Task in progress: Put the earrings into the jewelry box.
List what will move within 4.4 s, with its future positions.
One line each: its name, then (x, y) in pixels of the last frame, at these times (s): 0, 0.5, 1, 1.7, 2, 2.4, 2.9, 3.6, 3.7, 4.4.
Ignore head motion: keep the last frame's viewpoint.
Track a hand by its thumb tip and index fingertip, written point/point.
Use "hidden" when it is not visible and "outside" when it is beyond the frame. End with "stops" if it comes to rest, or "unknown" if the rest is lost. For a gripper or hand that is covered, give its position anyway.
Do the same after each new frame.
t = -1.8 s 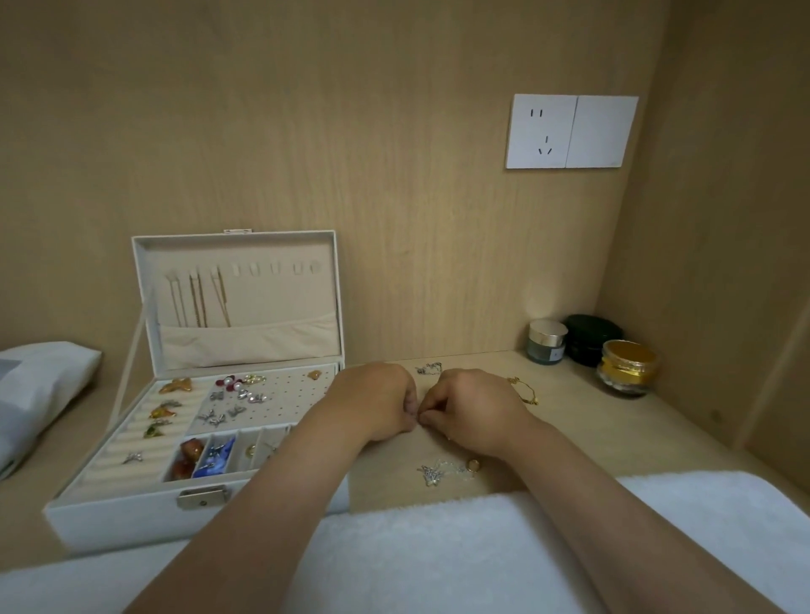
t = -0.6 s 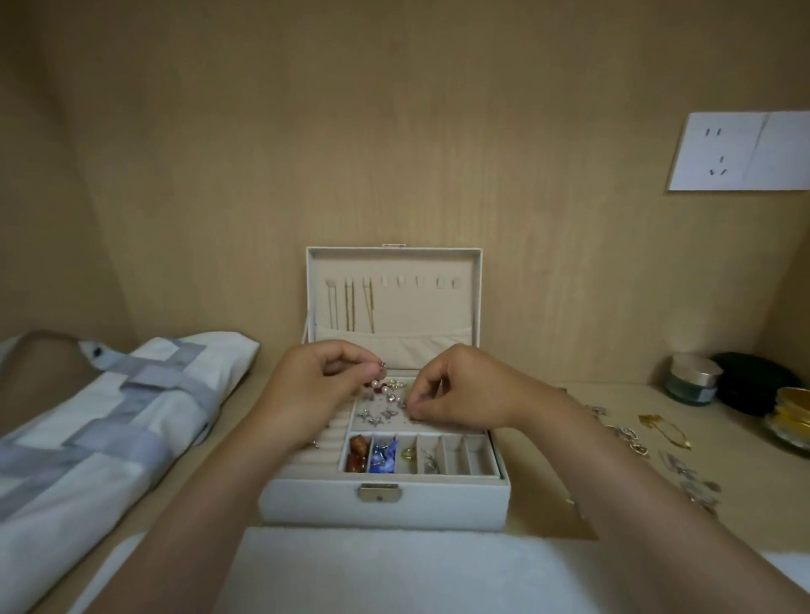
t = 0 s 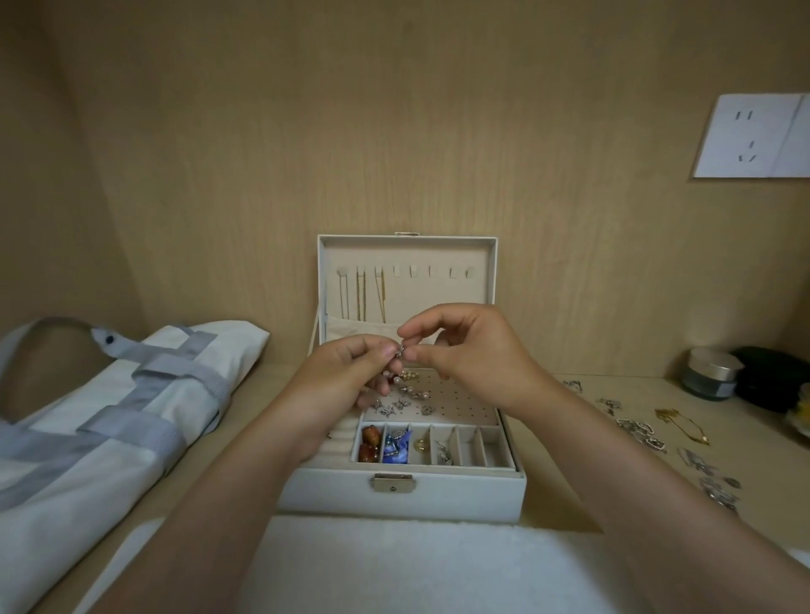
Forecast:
small silver stud earring: (400, 351) (398, 337) (397, 338) (380, 382) (380, 381) (382, 383) (381, 384) (419, 395) stops
small silver stud earring: (427, 410) (427, 410) (427, 410) (427, 410) (427, 410) (427, 410) (427, 410) (427, 410) (427, 410) (405, 361)
left hand: (394, 344)/(404, 361) (393, 336)/(405, 341) (391, 334)/(402, 346) (367, 386)/(389, 375) (366, 388)/(391, 376) (366, 383)/(388, 372) (368, 383)/(388, 371) (383, 388)/(401, 381) (397, 391)/(411, 382) (400, 373)/(408, 358)
right hand: (403, 353)/(400, 333) (404, 338)/(400, 334) (398, 347)/(396, 327) (383, 383)/(385, 379) (382, 385)/(388, 383) (384, 391)/(389, 385) (385, 389)/(384, 384) (423, 357)/(415, 356) (428, 376)/(421, 374) (409, 356)/(408, 356)

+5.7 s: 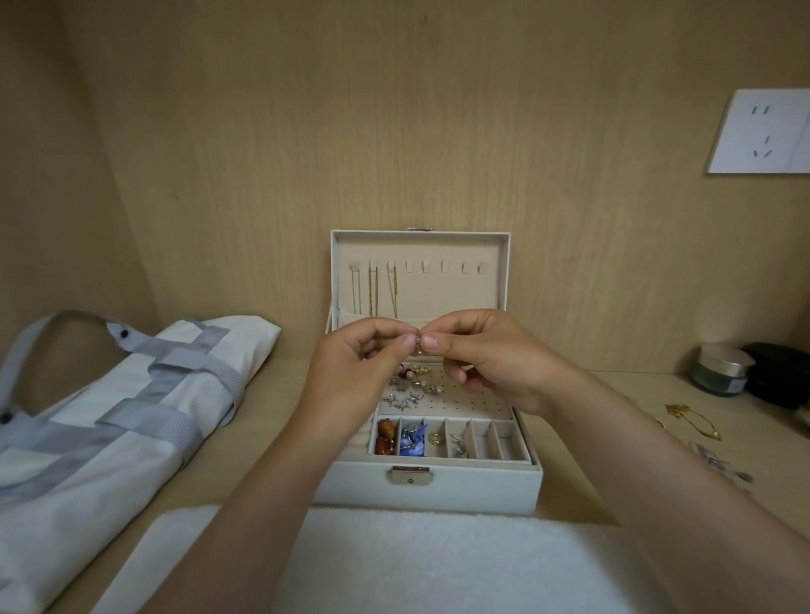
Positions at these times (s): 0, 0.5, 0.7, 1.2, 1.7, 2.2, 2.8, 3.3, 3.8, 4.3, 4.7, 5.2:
small silver stud earring: (419, 344) (417, 341) (432, 381) (434, 392) (435, 392) (438, 396) stops
small metal ring: hidden hidden hidden hidden hidden (672, 498) (666, 497) (650, 420) (646, 399) (568, 377) (440, 398) hidden
left hand: (413, 340)/(417, 332) (410, 342)/(421, 345) (416, 367)/(429, 364) (420, 392)/(431, 389) (425, 392)/(435, 384) (549, 405)/(563, 389) (618, 491)/(619, 478) (649, 440)/(648, 415) (643, 403)/(643, 402) (554, 365)/(563, 375) (413, 398)/(425, 388) (410, 418)/(422, 403)
right hand: (418, 344)/(415, 343) (418, 348)/(416, 337) (431, 381)/(432, 373) (439, 396)/(443, 401) (438, 399)/(444, 398) (593, 415)/(587, 409) (658, 494)/(643, 482) (643, 426)/(642, 419) (641, 401)/(636, 403) (549, 385)/(549, 366) (448, 404)/(448, 404) (442, 427)/(437, 438)

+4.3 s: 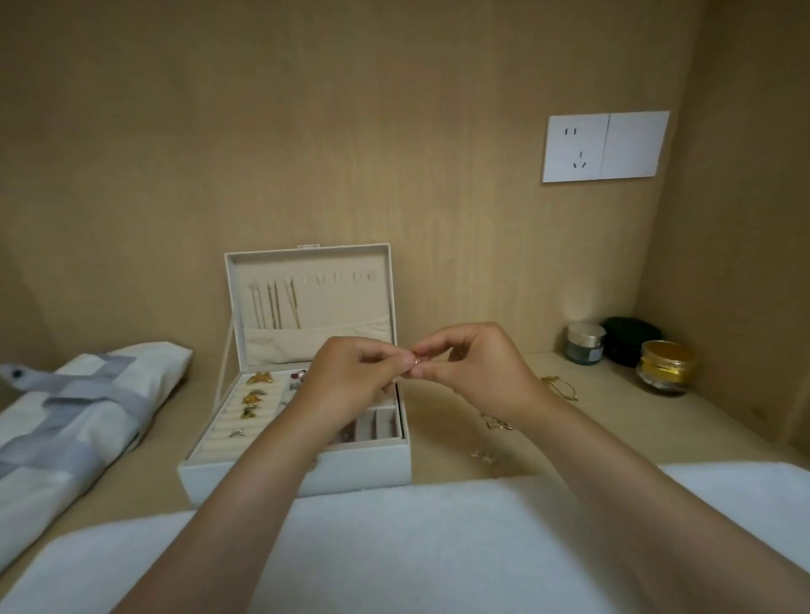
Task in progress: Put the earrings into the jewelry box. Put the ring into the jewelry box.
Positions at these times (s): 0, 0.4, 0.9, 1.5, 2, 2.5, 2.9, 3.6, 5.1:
small metal ring: (416, 361) (316, 392) hidden hidden hidden hidden hidden hidden hidden
gold chain necklace: (559, 387) (559, 387) (559, 387) (557, 382) (555, 377) (556, 379) (555, 370) (554, 364) (311, 309)
left hand: (413, 353)/(418, 360) (301, 397)/(313, 386) (302, 416)/(315, 401) (444, 369)/(450, 363) (547, 372)/(554, 366) (550, 380)/(552, 366) (553, 358)/(546, 349) (548, 356)/(547, 359) (297, 259)/(305, 265)
right hand: (410, 370)/(410, 354) (330, 398)/(330, 398) (328, 419)/(326, 429) (519, 362)/(507, 360) (565, 380)/(562, 379) (567, 373)/(564, 380) (551, 347)/(547, 360) (542, 336)/(537, 336) (334, 307)/(333, 326)

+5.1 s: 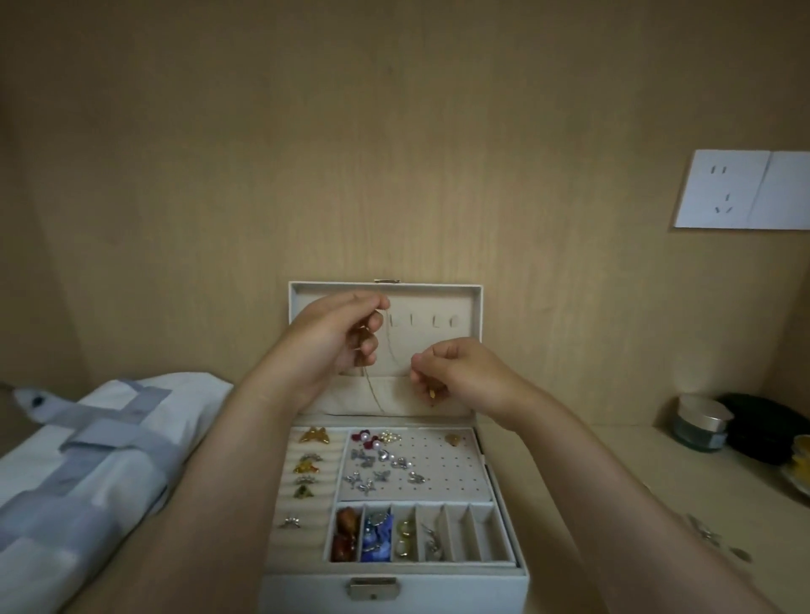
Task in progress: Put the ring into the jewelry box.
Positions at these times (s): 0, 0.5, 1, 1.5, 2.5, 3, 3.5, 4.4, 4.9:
gold chain necklace: (390, 361) (383, 371) (382, 364) (383, 361) (382, 364) (379, 352) (397, 346) (383, 356) (377, 351)
left hand: (380, 299)/(390, 308) (381, 323)/(387, 335) (361, 314)/(364, 325) (359, 312)/(352, 344) (365, 325)/(350, 358) (376, 321)/(387, 346) (393, 371)/(403, 367) (386, 365)/(388, 368) (379, 378)/(377, 375)
right hand: (412, 357)/(410, 382) (388, 330)/(375, 341) (394, 313)/(387, 325) (391, 306)/(397, 316) (393, 319)/(401, 329) (367, 369)/(357, 380) (401, 355)/(405, 370) (393, 365)/(392, 377) (387, 351)/(379, 355)

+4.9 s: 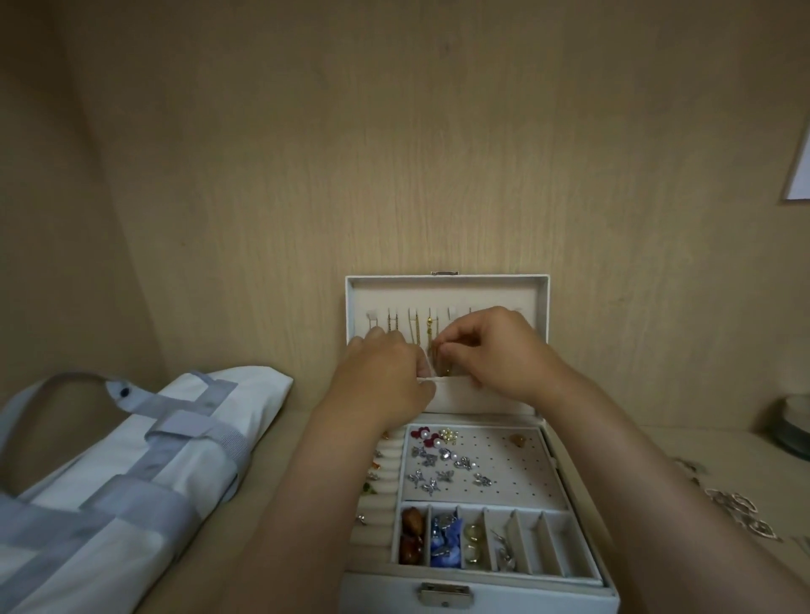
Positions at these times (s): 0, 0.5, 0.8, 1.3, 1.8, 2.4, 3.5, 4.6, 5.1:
thin silver chain necklace: (637, 442) (637, 442) (637, 442) (637, 442) (634, 438) (626, 445) (517, 369) (468, 384) (481, 372)
left hand: (436, 374)/(433, 370) (434, 369)/(430, 369) (503, 357)/(505, 339) (653, 429)/(650, 433) (631, 457)/(628, 457) (636, 457)/(630, 455) (520, 371)/(536, 367) (439, 386)/(450, 391) (482, 382)/(486, 374)
right hand: (443, 346)/(435, 350) (442, 379)/(430, 374) (537, 369)/(526, 361) (686, 439)/(658, 427) (663, 455)/(642, 449) (646, 462)/(635, 445) (518, 384)/(513, 396) (498, 371)/(495, 393) (488, 358)/(491, 372)

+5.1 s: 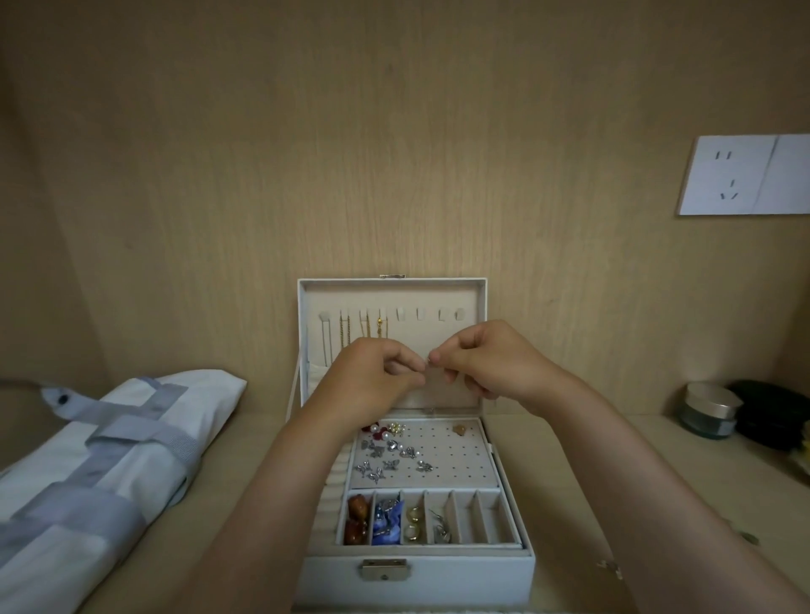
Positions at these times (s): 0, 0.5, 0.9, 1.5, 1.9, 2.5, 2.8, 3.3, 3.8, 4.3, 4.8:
thin silver chain necklace: (427, 368) (429, 374) (436, 367) (420, 355) (409, 357) (395, 320) (383, 314) (397, 326) (406, 342) (420, 336) (409, 342)
left hand: (426, 377)/(430, 369) (416, 373)/(419, 376) (443, 375)/(446, 350) (367, 338)/(377, 342) (403, 350)/(401, 355) (372, 315)/(379, 331) (364, 323)/(365, 352) (384, 341)/(389, 361) (408, 339)/(421, 347) (438, 377)/(445, 386) (423, 363)/(426, 368)
right hand: (431, 354)/(435, 367) (455, 360)/(456, 369) (436, 340)/(443, 369) (450, 323)/(467, 351) (437, 317)/(421, 330) (424, 297)/(425, 307) (410, 291)/(417, 304) (418, 323)/(430, 353) (404, 364)/(407, 383) (431, 347)/(426, 355) (411, 397)/(419, 404)

